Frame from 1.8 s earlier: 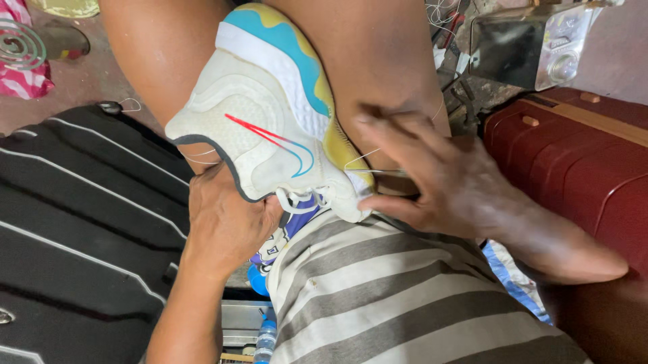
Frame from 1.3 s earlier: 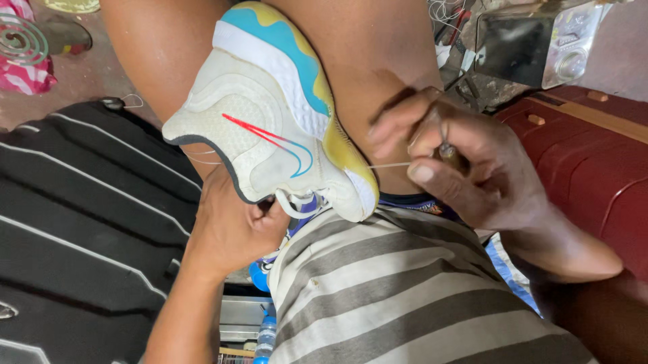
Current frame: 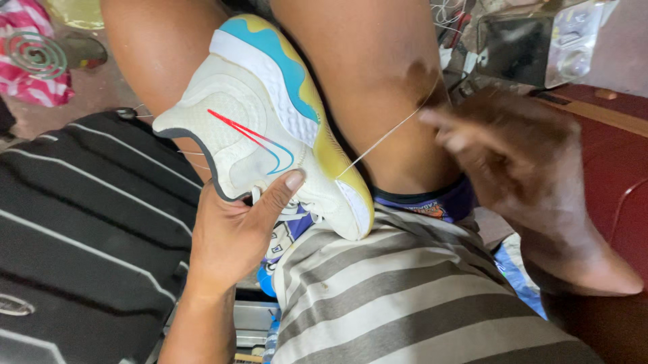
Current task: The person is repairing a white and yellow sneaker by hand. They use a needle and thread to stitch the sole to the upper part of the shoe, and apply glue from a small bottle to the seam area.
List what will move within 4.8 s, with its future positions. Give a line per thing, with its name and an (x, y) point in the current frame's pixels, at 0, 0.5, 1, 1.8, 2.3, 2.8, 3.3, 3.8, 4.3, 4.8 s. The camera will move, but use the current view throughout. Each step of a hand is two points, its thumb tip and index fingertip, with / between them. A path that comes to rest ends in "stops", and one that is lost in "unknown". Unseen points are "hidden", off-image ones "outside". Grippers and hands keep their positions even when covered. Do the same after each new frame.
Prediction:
white and yellow sneaker: (268, 129) (273, 134) (271, 132) (279, 131) (280, 125) (277, 119) (300, 129) (311, 123) (278, 128) (276, 124)
brass-handled stitching awl: (365, 169) (363, 183) (357, 183) (357, 171) (359, 168) (360, 165) (362, 162) (396, 154) (364, 160) (346, 160)
white stitching thread: (380, 142) (397, 127) (397, 127) (399, 117) (399, 117) (399, 117) (190, 190) (276, 192) (198, 153) (199, 151)
left hand: (298, 178)/(295, 166) (294, 184)/(293, 161) (293, 186)/(292, 159) (305, 180)/(305, 166) (312, 176)/(313, 170) (314, 168)/(314, 169) (110, 206)/(113, 206) (239, 210)/(224, 207) (270, 180)/(273, 162) (279, 182)/(281, 145)
right hand: (450, 123)/(435, 115) (384, 184)/(358, 171) (382, 187)/(357, 175) (393, 187)/(358, 165) (397, 180)/(362, 163) (372, 171)/(362, 163) (373, 164)/(378, 162) (382, 166)/(377, 148) (356, 171)/(355, 159) (352, 168)/(355, 159)

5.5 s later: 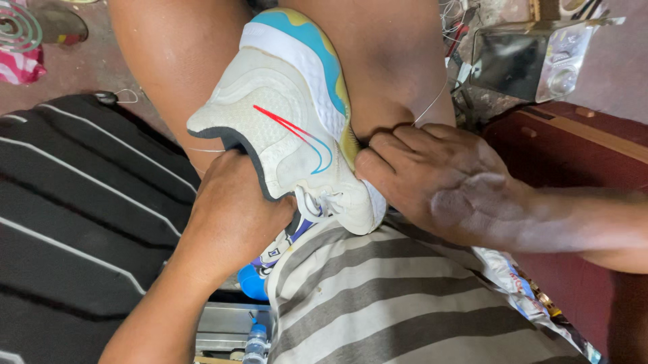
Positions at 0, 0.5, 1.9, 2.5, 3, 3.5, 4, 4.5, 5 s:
white and yellow sneaker: (292, 123) (292, 122) (279, 107) (275, 120) (280, 118) (272, 118) (281, 118) (276, 123) (275, 116)
brass-handled stitching awl: (363, 161) (365, 156) (429, 164) (446, 155) (428, 171) (385, 174) (400, 174) (393, 174) (387, 174)
white stitching thread: (206, 151) (205, 152) (400, 130) (392, 131) (393, 133) (385, 134) (426, 115) (241, 157) (421, 129)
left hand: (288, 193)/(291, 165) (296, 199)/(300, 176) (350, 173)/(353, 135) (372, 190)/(372, 178) (376, 190)/(378, 171) (344, 182)/(348, 169) (341, 204)/(350, 155) (383, 204)/(350, 117) (374, 202)/(351, 107)
right hand: (381, 181)/(375, 168) (366, 176)/(407, 158) (458, 174)/(465, 165) (453, 169)/(453, 151) (454, 178)/(462, 168) (442, 192)/(419, 175) (396, 182)/(396, 166) (396, 161)/(391, 141) (550, 43)/(546, 28)

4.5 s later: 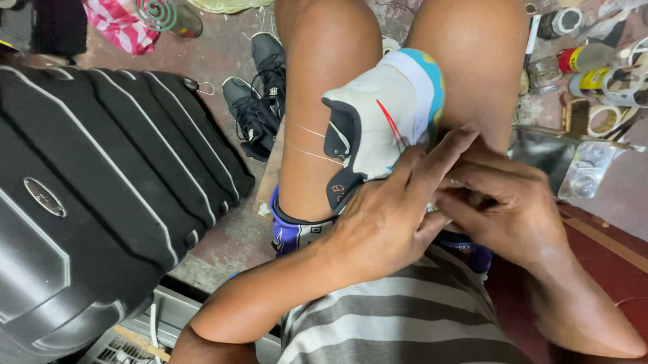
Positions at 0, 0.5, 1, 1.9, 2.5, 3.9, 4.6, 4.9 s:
white and yellow sneaker: (385, 123) (377, 122) (370, 117) (383, 142) (359, 139) (345, 131) (363, 128) (347, 140)
brass-handled stitching awl: (447, 201) (441, 200) (435, 198) (440, 193) (451, 195) (388, 184) (531, 161) (482, 177)
white stitching thread: (314, 155) (469, 176) (463, 150) (272, 136) (422, 167) (442, 146) (465, 159) (440, 172)
left hand: (444, 215)/(459, 127) (432, 214)/(448, 127) (429, 205)/(443, 129) (226, 104)/(195, 141) (340, 188)/(336, 178) (341, 194)/(354, 175) (372, 174)/(368, 170) (352, 186)/(356, 161)
right hand: (452, 190)/(453, 171) (596, 134)/(595, 122) (456, 197)/(459, 176) (394, 200)/(422, 162) (421, 225)/(443, 138) (372, 177)/(382, 179) (534, 133)/(522, 140) (519, 174)/(511, 157)

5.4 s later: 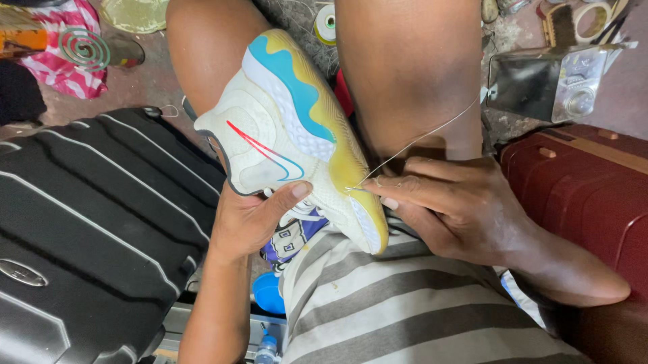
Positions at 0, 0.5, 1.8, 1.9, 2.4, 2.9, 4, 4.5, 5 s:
white and yellow sneaker: (289, 142) (292, 143) (293, 138) (291, 132) (306, 128) (310, 121) (377, 116) (358, 111) (325, 124)
brass-handled stitching awl: (367, 189) (365, 186) (362, 179) (360, 173) hidden hidden (447, 149) (433, 145) (409, 153)
white stitching thread: (410, 144) (410, 144) (410, 144) (410, 144) (410, 144) (410, 144) (297, 198) (242, 154) (272, 187)
left hand: (305, 188)/(301, 161) (313, 189)/(309, 170) (314, 184)/(309, 169) (312, 182)/(306, 162) (332, 170)/(330, 163) (330, 175)/(327, 168) (255, 195)/(263, 184) (284, 201)/(291, 182) (231, 189)/(246, 186)
right hand: (397, 199)/(371, 177) (393, 200)/(374, 180) (398, 191)/(372, 169) (400, 192)/(370, 167) (396, 180)/(369, 159) (372, 166)/(374, 159) (429, 155)/(422, 146) (419, 156)/(407, 141) (390, 164)/(385, 147)

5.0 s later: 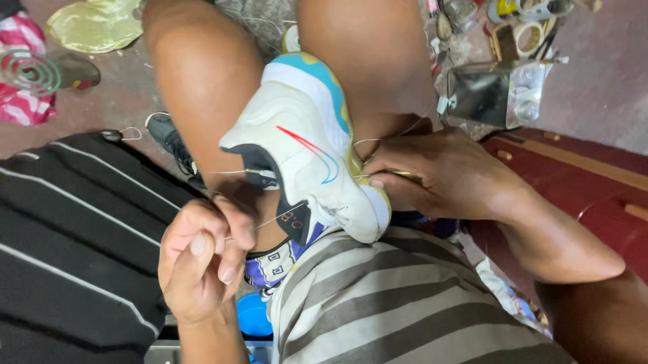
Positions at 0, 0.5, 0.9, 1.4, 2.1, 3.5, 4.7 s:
white and yellow sneaker: (309, 150) (302, 153) (297, 155) (295, 150) (302, 148) (297, 148) (294, 140)
brass-handled stitching awl: (393, 174) (361, 180) (360, 180) (361, 176) (363, 171) (381, 169) (385, 179)
white stitching thread: (265, 222) (391, 139) (390, 138) (387, 136) (377, 137) (356, 146) (379, 134)
left hand: (219, 226)/(235, 220) (298, 205)/(307, 187) (292, 206)/(303, 178) (301, 212)/(304, 190) (310, 208)/(310, 193) (300, 207)/(301, 185) (380, 182)/(373, 172)
right hand: (376, 186)/(370, 169) (371, 191)/(369, 179) (374, 189)/(368, 180) (379, 192)/(361, 175) (372, 184)/(380, 155) (381, 189)/(396, 153) (393, 186)/(419, 168)

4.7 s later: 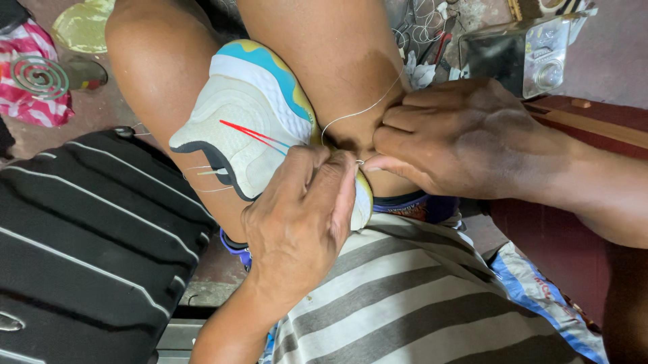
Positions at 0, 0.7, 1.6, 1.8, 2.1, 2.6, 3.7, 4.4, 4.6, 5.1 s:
white and yellow sneaker: (258, 126) (265, 122) (240, 128) (253, 123) (251, 119) (240, 128) (289, 145) (274, 133) (279, 129) (263, 126)
brass-handled stitching awl: (364, 162) (359, 161) (385, 163) (381, 163) (385, 163) (392, 163) (367, 173) (388, 169) (355, 160) hidden
white stitching thread: (354, 114) (353, 114) (343, 174) (345, 163) (393, 112) (360, 125) (174, 189) (359, 136) (402, 103) (378, 84)
left hand: (354, 165)/(345, 155) (317, 173)/(318, 165) (351, 195)/(323, 112) (365, 198)/(311, 116) (359, 197)/(314, 111) (349, 189)/(296, 108) (89, 185)/(85, 226) (283, 196)/(284, 171) (281, 186)/(283, 167) (285, 189)/(292, 165)
right hand: (372, 169)/(400, 149) (369, 178)/(380, 162) (366, 185)/(361, 165) (365, 145)/(363, 139) (445, 80)/(443, 66) (413, 150)/(405, 124) (334, 189)/(339, 129) (380, 203)/(361, 124) (355, 188)/(356, 142) (333, 159)/(337, 165)

